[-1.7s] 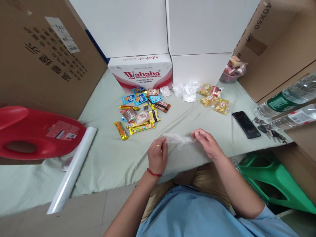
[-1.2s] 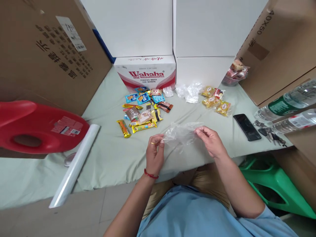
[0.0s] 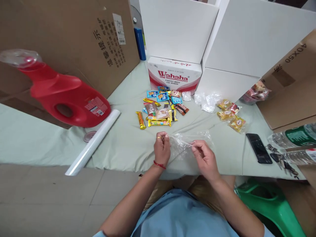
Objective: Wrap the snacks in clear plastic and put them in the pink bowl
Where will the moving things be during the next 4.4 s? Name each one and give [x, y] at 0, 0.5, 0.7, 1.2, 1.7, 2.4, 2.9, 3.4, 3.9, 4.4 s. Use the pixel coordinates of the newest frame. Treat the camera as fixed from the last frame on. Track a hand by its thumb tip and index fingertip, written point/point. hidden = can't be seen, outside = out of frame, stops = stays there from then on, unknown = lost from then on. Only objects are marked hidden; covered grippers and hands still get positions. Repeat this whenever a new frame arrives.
clear plastic wrap sheet: [187, 145] [195, 147] [192, 141] [188, 141] [186, 144] [191, 151] [193, 149] [199, 146] [204, 143] [192, 150]
left hand: [169, 134]/[168, 136] [182, 152]/[176, 154] [174, 140]/[169, 147] [170, 138]/[169, 136] [165, 144]/[164, 136] [187, 136]/[189, 129] [174, 146]/[176, 139] [173, 145]/[174, 136] [187, 142]/[190, 135] [179, 145]/[181, 135]
right hand: [195, 147]/[193, 147] [197, 124]/[198, 124] [201, 112]/[198, 111] [204, 147]/[201, 141] [204, 143]/[206, 137] [212, 153]/[213, 148] [215, 138]/[214, 137] [220, 134]/[224, 130] [183, 159]/[181, 148] [211, 160]/[209, 148]

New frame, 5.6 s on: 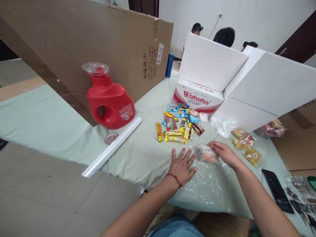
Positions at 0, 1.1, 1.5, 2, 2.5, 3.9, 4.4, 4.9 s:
pale pink snack packet: [208, 154] [213, 172] [204, 166] [201, 166] [201, 166] hidden hidden hidden
red snack packet: [194, 113] [194, 113] [194, 113] [193, 112] [209, 139] [206, 164] [203, 159] [201, 163]
left hand: [196, 169]/[197, 156] [191, 171]/[193, 157] [191, 170]/[193, 157] [190, 169]/[193, 157] [191, 170]/[192, 154] [192, 170]/[190, 153] stops
right hand: [209, 145]/[206, 147] [218, 177]/[213, 166] [207, 172]/[204, 159] [196, 117]/[195, 111] [212, 138]/[208, 138] [207, 169]/[203, 156] [202, 165]/[201, 155] [201, 170]/[200, 157]

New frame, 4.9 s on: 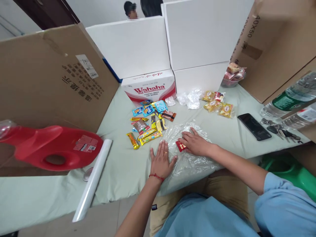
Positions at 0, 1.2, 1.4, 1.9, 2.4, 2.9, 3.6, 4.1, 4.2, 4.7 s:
clear plastic wrap sheet: [188, 155] [184, 146] [183, 146] [183, 142] [182, 139] [181, 140] [175, 139] [177, 143] [176, 144] [181, 143]
left hand: [174, 155]/[168, 142] [167, 162]/[169, 158] [163, 158]/[168, 151] [163, 146]/[164, 150] [153, 141]/[154, 143] [182, 150]/[188, 141] [183, 149]/[188, 144] [155, 143]/[161, 141] [154, 136]/[159, 136] [169, 147]/[169, 147]
right hand: [184, 150]/[178, 141] [203, 143]/[199, 145] [200, 136]/[198, 137] [198, 135]/[199, 136] [203, 134]/[205, 138] [188, 135]/[187, 137] [184, 141]/[178, 140] [183, 149]/[175, 148] [183, 149]/[175, 148] [180, 149]/[181, 149]

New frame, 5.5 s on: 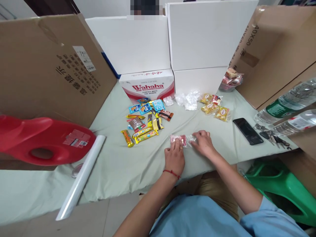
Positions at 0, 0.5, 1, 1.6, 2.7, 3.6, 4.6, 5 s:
clear plastic wrap sheet: [181, 140] [172, 140] [191, 128] [210, 116] stops
red snack packet: [179, 140] [172, 140] [191, 128] [210, 116] stops
clear plastic wrap sheet: [168, 101] [168, 101] [168, 101] [168, 101] [166, 100] [185, 145] [169, 156] [173, 146]
left hand: [179, 151]/[182, 140] [180, 153]/[183, 147] [163, 172]/[170, 165] [158, 172]/[165, 161] [159, 172]/[163, 163] [176, 153]/[173, 154] [157, 151]/[155, 147] [171, 153]/[170, 157]
right hand: [192, 139]/[193, 136] [175, 135]/[173, 136] [172, 143]/[170, 139] [215, 112]/[211, 111] [170, 102]/[171, 102] [188, 149]/[189, 151] [181, 156]/[183, 156] [180, 156]/[184, 157]

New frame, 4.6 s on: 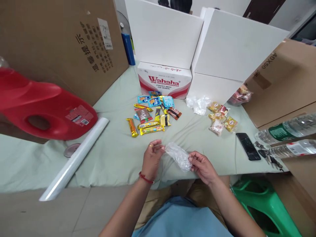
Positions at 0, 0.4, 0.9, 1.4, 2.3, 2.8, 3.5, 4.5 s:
clear plastic wrap sheet: [178, 155] [184, 146] [180, 151] [180, 155] [183, 152] [181, 152] [177, 149] [172, 148]
left hand: [165, 147]/[161, 144] [180, 153]/[177, 157] [179, 147]/[175, 152] [179, 154]/[176, 156] [181, 154]/[178, 157] [171, 148]/[168, 152] [167, 153]/[162, 146] [170, 157]/[166, 160]
right hand: [190, 157]/[190, 158] [188, 157]/[190, 159] [184, 166]/[186, 167] [186, 159]/[185, 159] [189, 154]/[189, 154] [195, 150]/[193, 152] [185, 157]/[184, 161] [181, 151]/[182, 149]

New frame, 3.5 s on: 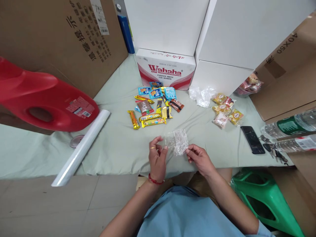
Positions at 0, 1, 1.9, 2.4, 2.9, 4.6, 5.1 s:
clear plastic wrap sheet: [178, 142] [174, 141] [172, 140] [180, 139] [181, 140] [185, 140] [184, 140]
left hand: [168, 146]/[164, 138] [171, 150]/[168, 152] [160, 148]/[162, 152] [150, 145]/[149, 149] [173, 165]/[176, 164] [171, 138]/[165, 149] [160, 136]/[163, 137]
right hand: [186, 150]/[186, 153] [183, 143]/[183, 142] [178, 137]/[179, 139] [204, 133]/[206, 136] [200, 131]/[193, 138] [195, 133]/[196, 135] [204, 144]/[204, 145]

